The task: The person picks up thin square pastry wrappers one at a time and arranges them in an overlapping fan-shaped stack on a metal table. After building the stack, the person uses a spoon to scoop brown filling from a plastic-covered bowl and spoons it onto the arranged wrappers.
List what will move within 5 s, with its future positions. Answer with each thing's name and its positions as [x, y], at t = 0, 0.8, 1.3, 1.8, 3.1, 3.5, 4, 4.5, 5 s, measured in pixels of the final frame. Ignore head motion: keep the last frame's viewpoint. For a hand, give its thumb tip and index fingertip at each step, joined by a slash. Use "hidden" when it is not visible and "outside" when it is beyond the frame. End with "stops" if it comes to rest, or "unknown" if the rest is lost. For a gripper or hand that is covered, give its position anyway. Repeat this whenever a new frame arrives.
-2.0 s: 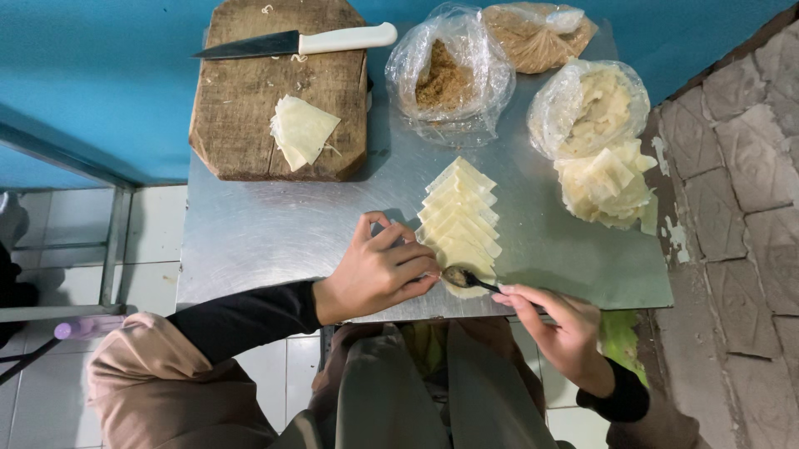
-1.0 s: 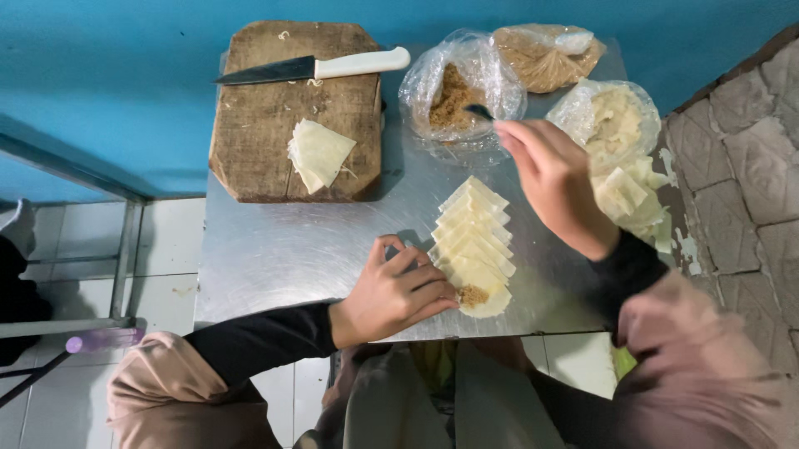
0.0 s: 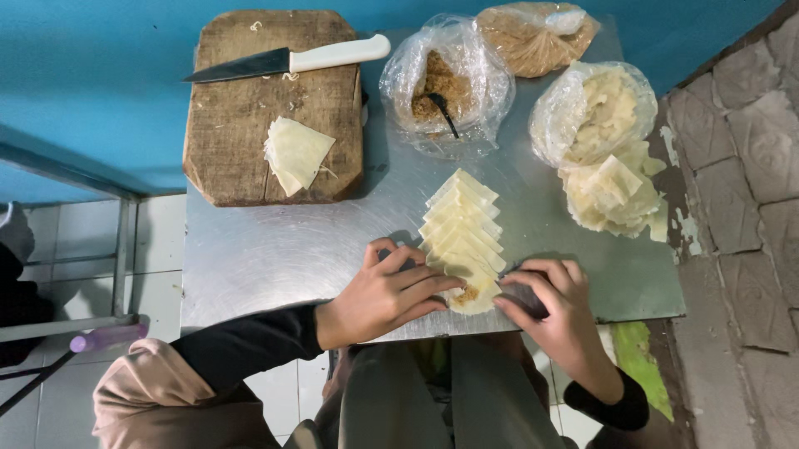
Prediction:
left hand: [443, 313]/[457, 279] [443, 317]/[455, 292] [443, 316]/[457, 293] [444, 313]/[458, 290] [455, 306]/[459, 292] [452, 298]/[454, 281] [444, 304]/[447, 288] [448, 290]/[438, 276] [447, 295]/[441, 279]
right hand: [498, 304]/[508, 284] [481, 301]/[481, 291] [482, 309]/[478, 294] [487, 311]/[476, 295] [480, 293]/[480, 283] [480, 296]/[480, 284] [481, 304]/[477, 286] [481, 288]/[496, 282] [484, 291]/[478, 276]

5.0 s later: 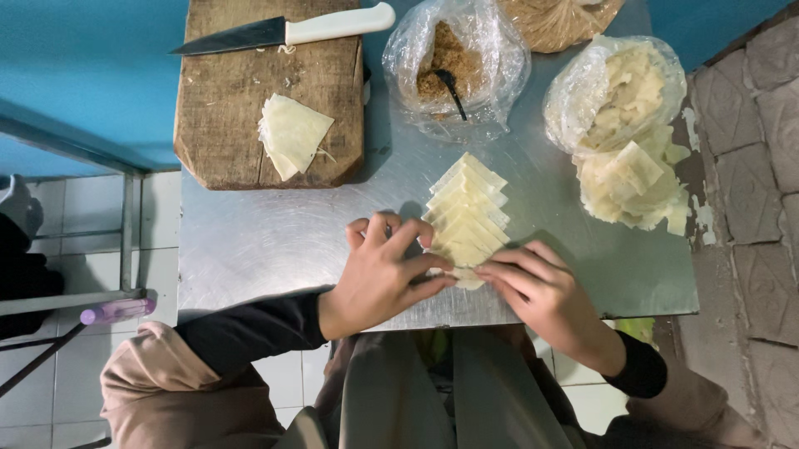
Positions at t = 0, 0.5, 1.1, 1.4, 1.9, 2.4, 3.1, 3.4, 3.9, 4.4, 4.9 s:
thin pale yellow pastry wrapper: [464, 268] [465, 264] [464, 260] [464, 261] [469, 261] [466, 259] [467, 253] [467, 252] [467, 247] stops
left hand: [449, 285]/[443, 269] [448, 279]/[440, 267] [452, 272]/[438, 258] [451, 270]/[452, 254] [456, 276]/[454, 259] [457, 275]/[457, 253] [461, 262]/[457, 248] [458, 265]/[454, 247] [460, 258]/[457, 242] [460, 255]/[458, 239] [459, 254]/[458, 235]
right hand: [487, 282]/[482, 266] [487, 276]/[485, 265] [484, 268]/[475, 255] [482, 268]/[472, 256] [479, 276]/[475, 257] [481, 266]/[479, 252] [482, 264]/[474, 251] [483, 260]/[475, 245] [479, 260]/[477, 242] [477, 259]/[475, 238] [480, 258]/[476, 236]

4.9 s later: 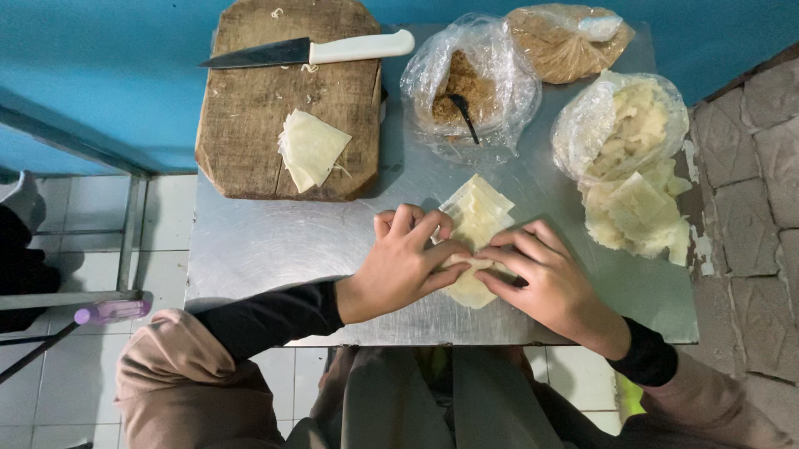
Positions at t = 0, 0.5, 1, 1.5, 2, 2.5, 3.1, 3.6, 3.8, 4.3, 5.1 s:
small black plastic spoon: [466, 116] [466, 116] [466, 116] [466, 116] [466, 116] [466, 116] [466, 116] [466, 116] [466, 116] [475, 109] [487, 98]
thin pale yellow pastry wrapper: [474, 262] [475, 247] [479, 235] [532, 325] [515, 336] hidden hidden hidden hidden hidden hidden
left hand: [464, 272]/[464, 253] [461, 274]/[465, 233] [462, 275]/[459, 226] [458, 267]/[443, 216] [443, 257]/[439, 211] [440, 251]/[436, 209] [408, 285]/[441, 267] [424, 281]/[449, 269] [423, 281]/[450, 267] [428, 286]/[453, 275] [428, 287]/[450, 276]
right hand: [484, 277]/[482, 255] [488, 259]/[486, 237] [489, 245]/[489, 226] [552, 338]/[551, 315] [524, 350]/[513, 347] [490, 276]/[491, 252] [530, 359]/[529, 361] [528, 257]/[511, 229] [488, 176]/[480, 138] [482, 110]/[476, 99] [517, 92]/[501, 93]

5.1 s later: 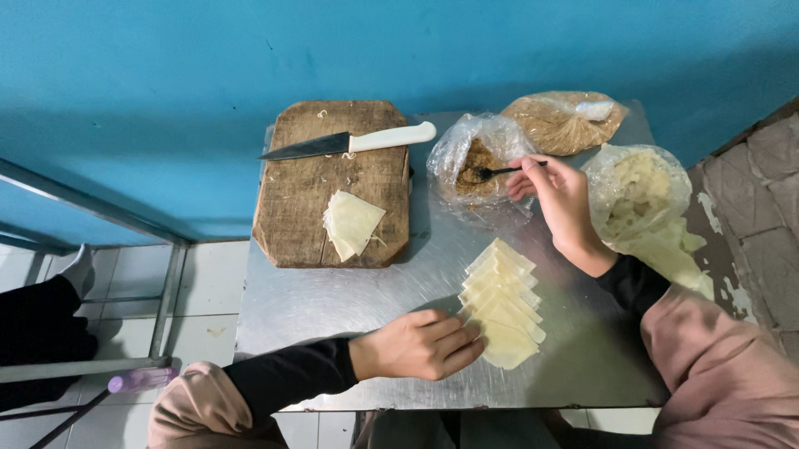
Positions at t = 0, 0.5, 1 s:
small black plastic spoon: [502, 171] [524, 246] [520, 324]
right hand: [528, 165]/[514, 165] [570, 234]/[550, 241] [563, 327]/[544, 318]

